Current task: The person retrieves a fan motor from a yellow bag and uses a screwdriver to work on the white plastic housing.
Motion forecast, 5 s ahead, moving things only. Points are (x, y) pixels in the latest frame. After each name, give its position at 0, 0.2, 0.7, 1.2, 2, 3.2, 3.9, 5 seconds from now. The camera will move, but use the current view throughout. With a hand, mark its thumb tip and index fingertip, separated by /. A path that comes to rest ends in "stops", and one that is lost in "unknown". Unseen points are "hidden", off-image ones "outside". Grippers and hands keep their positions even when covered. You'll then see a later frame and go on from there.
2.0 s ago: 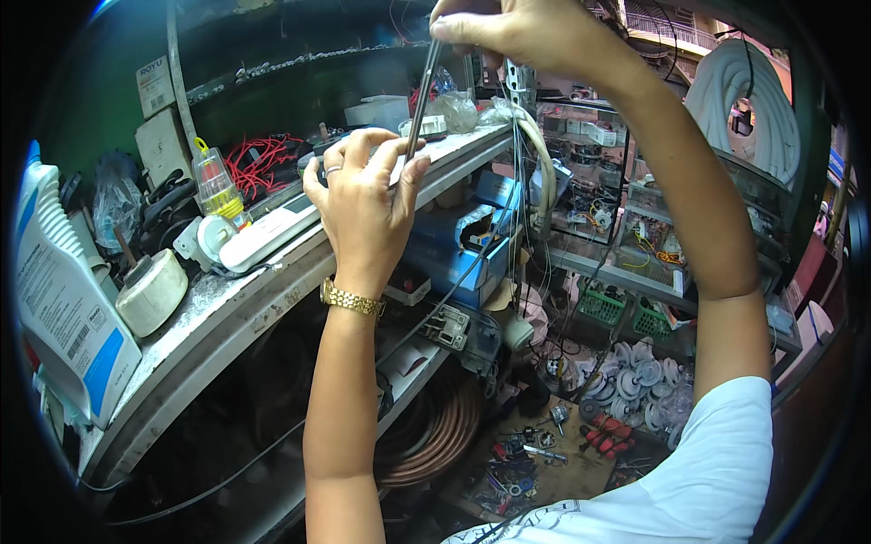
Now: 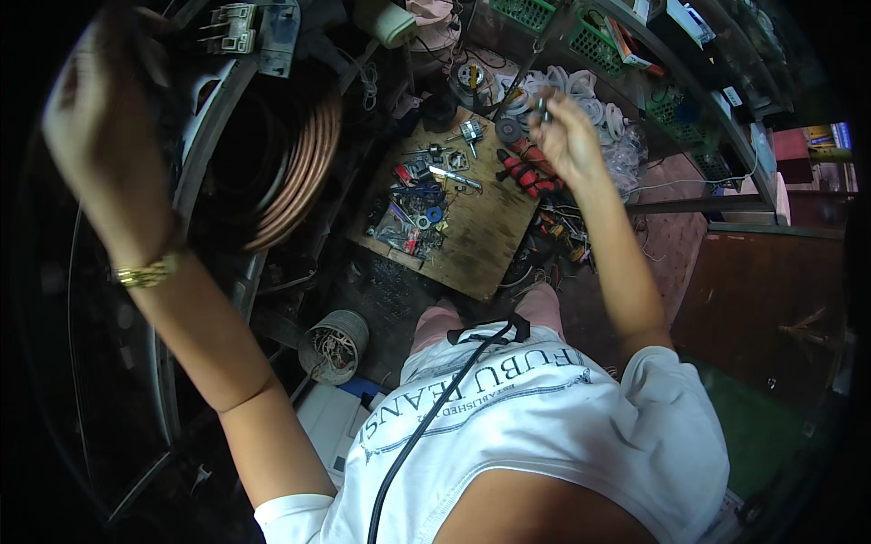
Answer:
thin steel motor shaft: hidden (424, 152) (478, 232) (470, 209) (489, 193) stops
small metal bushings: (543, 109) (524, 141) (498, 184) (486, 204) (499, 196) stops
yellow tote bag: hidden hidden hidden hidden (486, 453) (464, 490) (462, 495) (496, 429)
right hand: (545, 99)/(533, 90) (533, 220)/(527, 213) (507, 231)/(504, 227) (485, 206)/(481, 203) (512, 199)/(510, 192) (486, 237)/(485, 223) (488, 232)/(487, 218) (475, 389)/(461, 389)

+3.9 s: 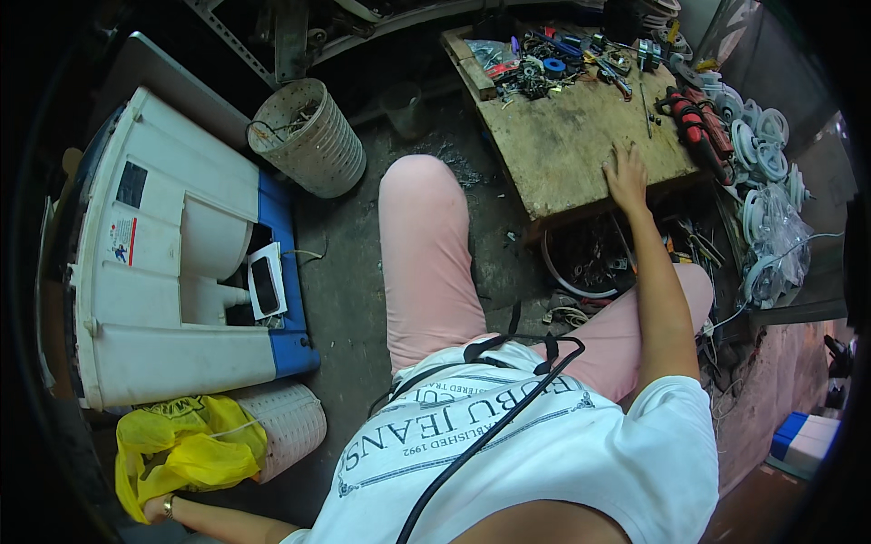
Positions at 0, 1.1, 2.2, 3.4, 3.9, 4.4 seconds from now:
yellow tote bag: (188, 449) (247, 367) (314, 268) (348, 327) (354, 329) (364, 328)
left hand: (136, 487)/(141, 486) (82, 317)/(96, 289) (254, 224)/(278, 220) (333, 397)/(341, 385) (348, 365)/(353, 357) (369, 342)/(366, 340)
right hand: (608, 164)/(621, 141) (340, 251)/(320, 204) (338, 272)/(336, 252) (391, 316)/(388, 305) (406, 339)/(401, 338) (403, 363)/(411, 357)

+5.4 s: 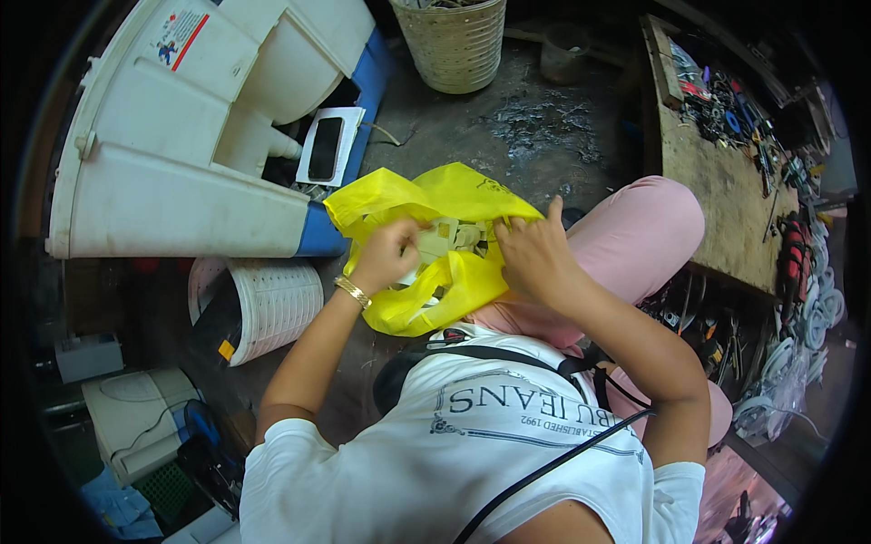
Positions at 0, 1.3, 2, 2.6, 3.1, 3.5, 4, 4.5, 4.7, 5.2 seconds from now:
yellow tote bag: (430, 248) (410, 246) (432, 262) (426, 238) (417, 214) stops
white fan motor with base and cord: (442, 245) (367, 263) (346, 263) (227, 254) hidden hidden (748, 113) (729, 139) (705, 121) (716, 162)
clear plastic bag: hidden (442, 250) (456, 176) hidden hidden hidden hidden hidden hidden hidden
left hand: (417, 250)/(418, 236) (370, 279)/(372, 254) (344, 282)/(350, 258) (197, 289)/(203, 234) unknown
right hand: (511, 250)/(503, 228) (469, 230)/(475, 222) (489, 177)/(485, 170) (396, 286)/(380, 247) (391, 204)/(396, 140) (817, 249)/(723, 79) (802, 417)/(804, 374) (717, 412)/(700, 402) (767, 399)/(767, 389) (716, 490)/(714, 495)

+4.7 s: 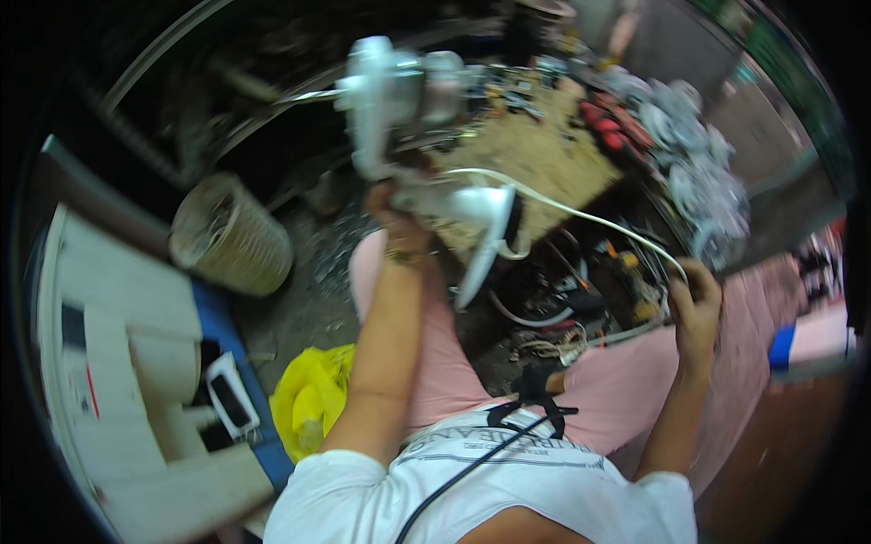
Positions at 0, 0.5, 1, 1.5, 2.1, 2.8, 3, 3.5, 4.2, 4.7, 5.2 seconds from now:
white fan motor with base and cord: (415, 163) (421, 210) (519, 221) (493, 218) (475, 219) (496, 223) (505, 228) (526, 231) (530, 219) (535, 218) (531, 204)
yellow and black cordless drill: (637, 279) (637, 279) (637, 279) (638, 280) (589, 289) (579, 289) stops
left hand: (381, 186)/(397, 149) (397, 187)/(421, 176) (497, 217)/(525, 203) (473, 217)/(486, 229) (447, 213)/(474, 217) (459, 218)/(497, 203) (475, 222)/(504, 213) (493, 223)/(511, 218) (500, 219)/(518, 215) (523, 216)/(526, 205) (522, 208)/(521, 198)
right hand: (673, 279)/(667, 271) (743, 330)/(748, 331) (694, 291)/(700, 300) (620, 291)/(631, 284) (572, 306)/(582, 297) (642, 260)/(649, 255) (654, 272)/(659, 266) (648, 291)/(653, 287) (653, 285)/(652, 287) (576, 288)/(577, 279) (541, 299)/(543, 290)

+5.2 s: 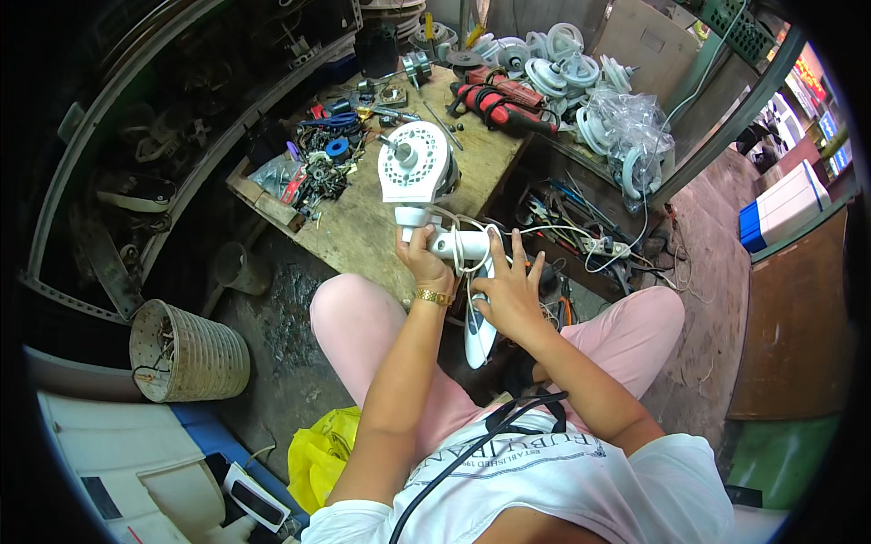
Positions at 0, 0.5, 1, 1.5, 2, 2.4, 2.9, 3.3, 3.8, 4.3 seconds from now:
white fan motor with base and cord: (433, 218) (418, 217) (428, 216) (462, 231) (466, 227) (466, 223) (447, 220) (426, 222) (422, 220) (323, 262)
left hand: (425, 227)/(421, 216) (410, 224)/(410, 219) (412, 226)/(414, 221) (448, 230)/(447, 218) (450, 230)/(450, 216) (445, 229)/(446, 213) (419, 232)/(428, 222) (404, 243)/(410, 223) (388, 239)/(395, 214) (305, 291)/(293, 249)
right hand: (481, 305)/(479, 296) (479, 299)/(485, 292) (489, 239)/(494, 208) (414, 153)/(440, 128) (425, 149)/(452, 127) (418, 144)/(451, 123) (560, 162)/(564, 158) (588, 253)/(588, 242) (593, 248)/(592, 244) (612, 209)/(616, 207)

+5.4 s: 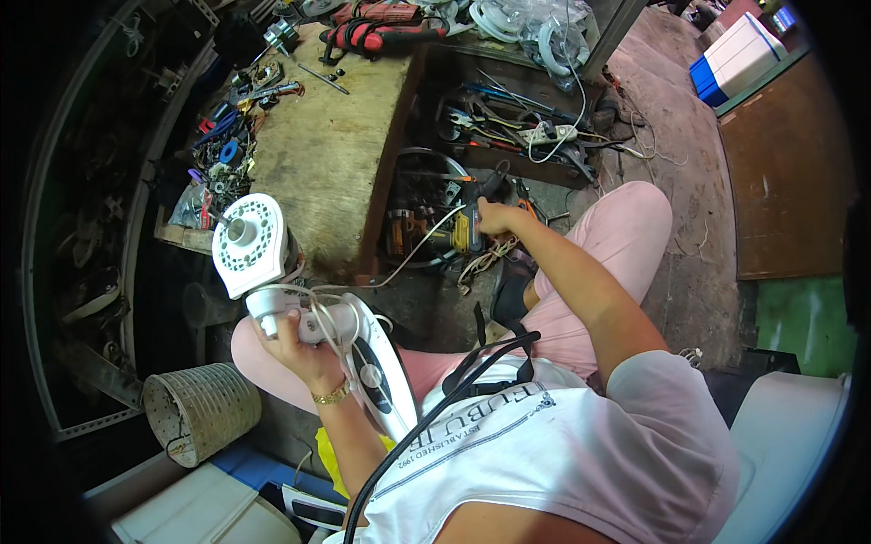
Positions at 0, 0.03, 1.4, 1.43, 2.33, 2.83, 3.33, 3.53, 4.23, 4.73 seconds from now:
white fan motor with base and cord: (293, 302) (292, 301) (277, 299) (277, 302) (311, 276) (319, 284) (339, 272) (341, 270) (337, 261) (321, 279)
left hand: (287, 317)/(271, 301) (288, 316)/(271, 300) (268, 313)/(257, 296) (269, 316)/(257, 299) (323, 290)/(281, 272) (329, 290)/(301, 284) (344, 275)/(313, 263) (348, 273)/(315, 262) (334, 278)/(281, 269) (327, 293)/(271, 282)
right hand: (476, 221)/(484, 208) (476, 224)/(481, 207) (535, 224)/(548, 215) (532, 227)/(545, 217) (574, 131)/(571, 120) (386, 301)/(364, 267) (397, 297)/(373, 266) (403, 296)/(378, 266) (464, 94)/(462, 90) (446, 135)/(443, 130)

